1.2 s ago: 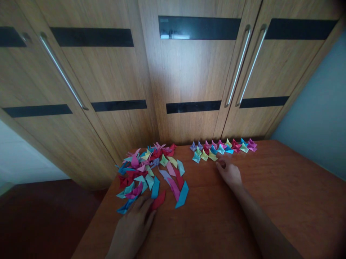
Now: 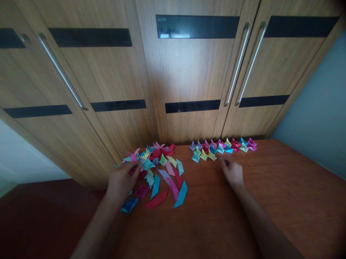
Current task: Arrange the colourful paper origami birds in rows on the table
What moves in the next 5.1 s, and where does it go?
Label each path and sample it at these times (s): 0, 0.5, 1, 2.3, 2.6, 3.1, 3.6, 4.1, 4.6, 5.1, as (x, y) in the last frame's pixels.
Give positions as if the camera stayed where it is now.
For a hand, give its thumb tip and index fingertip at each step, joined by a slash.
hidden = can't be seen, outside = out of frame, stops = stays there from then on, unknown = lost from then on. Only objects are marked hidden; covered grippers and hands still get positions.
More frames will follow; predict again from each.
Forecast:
mint green origami bird: (146, 165) (185, 176) (185, 183) (222, 154) stops
left hand: (140, 167)/(140, 164) (177, 175)/(178, 179) (180, 184)/(181, 184) (221, 157)/(221, 159) (222, 155)/(224, 157) (223, 156)/(225, 158) (204, 163)/(206, 162) (171, 199)/(177, 195) (128, 196)/(132, 185) (138, 191)/(140, 186)
right hand: (222, 159)/(221, 162) (193, 175)/(190, 172) (189, 178)/(189, 181) (222, 169)/(222, 175) (228, 168)/(228, 173) (227, 167)/(228, 173) (225, 162)/(228, 165) (223, 160)/(225, 158) (226, 162)/(229, 158) (226, 165)/(227, 162)

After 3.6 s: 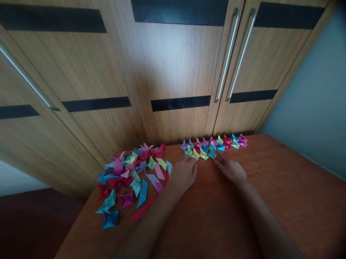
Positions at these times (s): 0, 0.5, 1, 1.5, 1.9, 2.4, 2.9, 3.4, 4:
blue origami bird: (111, 219) (111, 219) (111, 219) (111, 219) (114, 219) (119, 220) (118, 213) (176, 185) (222, 152)
left hand: (195, 165)/(196, 164) (157, 211)/(166, 205) (107, 211)/(113, 198) (119, 205)/(123, 198) (123, 204)/(132, 195) (124, 219)/(122, 205) (119, 215)/(121, 206) (171, 182)/(175, 180) (164, 188)/(170, 181)
right hand: (216, 162)/(220, 164) (214, 159)/(217, 157) (218, 162)/(221, 157) (218, 164)/(219, 161) (217, 165)/(218, 162) (217, 165)/(217, 161) (214, 161)/(214, 158) (179, 185)/(182, 189) (227, 157)/(228, 158)

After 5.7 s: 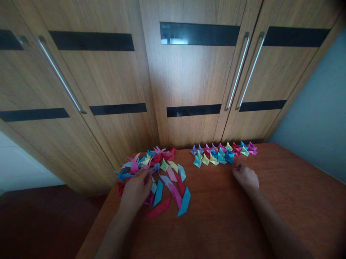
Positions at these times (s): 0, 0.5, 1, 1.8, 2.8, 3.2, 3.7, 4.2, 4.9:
magenta origami bird: (149, 200) (149, 200) (149, 195) (188, 187) (204, 171) (244, 158) (239, 158) stops
left hand: (150, 176)/(154, 171) (149, 201)/(149, 194) (145, 205)/(150, 200) (179, 192)/(187, 191) (181, 186)/(185, 184) stops
right hand: (236, 169)/(236, 169) (223, 181)/(223, 185) (220, 180)/(220, 184) (197, 187)/(194, 186) (211, 173)/(210, 176) (247, 162)/(250, 164) (240, 162)/(244, 163) (239, 161)/(243, 162) (239, 161)/(244, 158)

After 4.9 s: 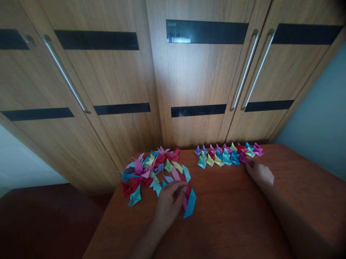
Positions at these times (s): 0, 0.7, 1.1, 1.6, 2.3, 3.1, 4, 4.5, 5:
mint green origami bird: (135, 196) (135, 196) (138, 197) (142, 198) (152, 206) (198, 189) (199, 192) (262, 159) (252, 157)
left hand: (185, 188)/(190, 186) (185, 188)/(190, 187) (159, 177)/(162, 170) (139, 191)/(140, 185) (144, 208)/(146, 202) (188, 189)/(193, 188) (192, 191)/(196, 191) (192, 192)/(196, 192) (193, 195)/(198, 196)
right hand: (244, 162)/(249, 159) (249, 163)/(252, 163) (237, 167)/(234, 172) (212, 176)/(214, 185) (211, 178)/(211, 186) (206, 189)/(203, 187) (205, 192)/(202, 194) (266, 165)/(265, 166) (253, 163)/(256, 163)

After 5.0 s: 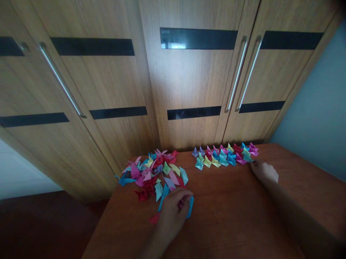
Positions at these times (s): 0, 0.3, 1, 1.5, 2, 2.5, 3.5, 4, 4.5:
red origami bird: (142, 195) (142, 195) (142, 195) (143, 195) (138, 186) (202, 175) (262, 159) (254, 157) (255, 157)
left hand: (189, 197)/(195, 198) (188, 196)/(194, 196) (150, 184)/(156, 179) (135, 198)/(141, 191) (132, 191)/(132, 190) (193, 179)/(199, 178) (193, 202)/(199, 202) stops
right hand: (249, 163)/(252, 163) (250, 163)/(252, 162) (213, 175)/(213, 176) (213, 176)/(211, 177) (213, 176)/(212, 177) (217, 177)/(212, 173) (265, 164)/(267, 165) (256, 160)/(259, 161) (258, 161)/(262, 160)

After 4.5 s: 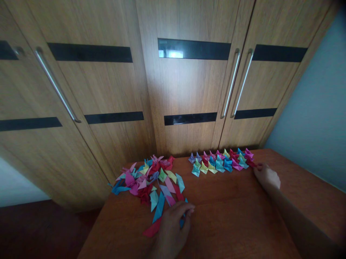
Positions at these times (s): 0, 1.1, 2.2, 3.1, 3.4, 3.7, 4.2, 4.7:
left hand: (191, 212)/(197, 211) (188, 210)/(194, 210) (188, 213)/(196, 213) (190, 212)/(197, 213) (189, 213)/(196, 214) (189, 213)/(196, 213) (188, 212)/(195, 211) (136, 190)/(142, 185)

